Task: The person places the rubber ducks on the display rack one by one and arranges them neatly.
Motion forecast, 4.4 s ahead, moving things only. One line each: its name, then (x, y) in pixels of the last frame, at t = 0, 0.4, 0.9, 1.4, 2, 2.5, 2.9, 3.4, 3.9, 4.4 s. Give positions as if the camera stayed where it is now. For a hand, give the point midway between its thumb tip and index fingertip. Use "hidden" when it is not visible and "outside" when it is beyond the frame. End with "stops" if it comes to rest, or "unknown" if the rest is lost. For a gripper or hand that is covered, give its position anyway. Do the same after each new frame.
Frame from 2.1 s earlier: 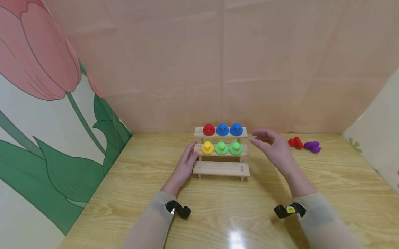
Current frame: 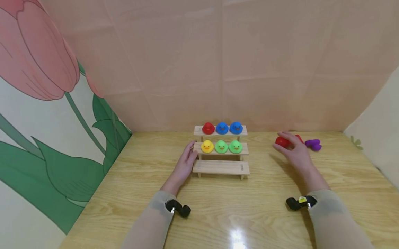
red rubber duck: (282, 142) (275, 145) (274, 144) (273, 146) (273, 147) (275, 148) (279, 148) (275, 145) (268, 145) (264, 146)
right hand: (283, 138) (283, 139) (281, 143) (280, 144) (280, 146) (280, 146) (281, 146) (281, 141) (274, 144) (271, 146)

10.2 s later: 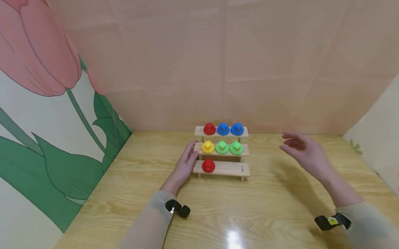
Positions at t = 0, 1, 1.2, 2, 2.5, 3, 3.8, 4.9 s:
red rubber duck: hidden (297, 143) (297, 143) (297, 143) (296, 145) (293, 148) (291, 147) (283, 146)
right hand: (289, 141) (300, 132) (302, 132) (301, 138) (300, 141) (298, 146) (296, 145) (283, 145)

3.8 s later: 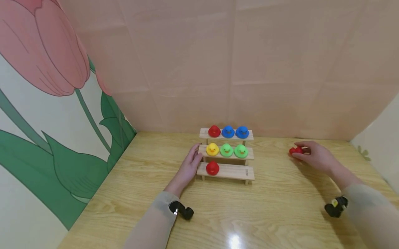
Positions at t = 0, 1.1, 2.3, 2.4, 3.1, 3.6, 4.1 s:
red rubber duck: (296, 151) (288, 150) (280, 154) stops
right hand: (302, 150) (288, 149) (280, 150) stops

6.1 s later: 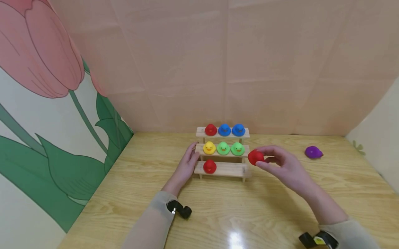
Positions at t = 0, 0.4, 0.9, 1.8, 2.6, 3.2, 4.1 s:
red rubber duck: (256, 157) (248, 160) (237, 164) (226, 167) stops
right hand: (264, 158) (256, 161) (244, 165) (231, 168) stops

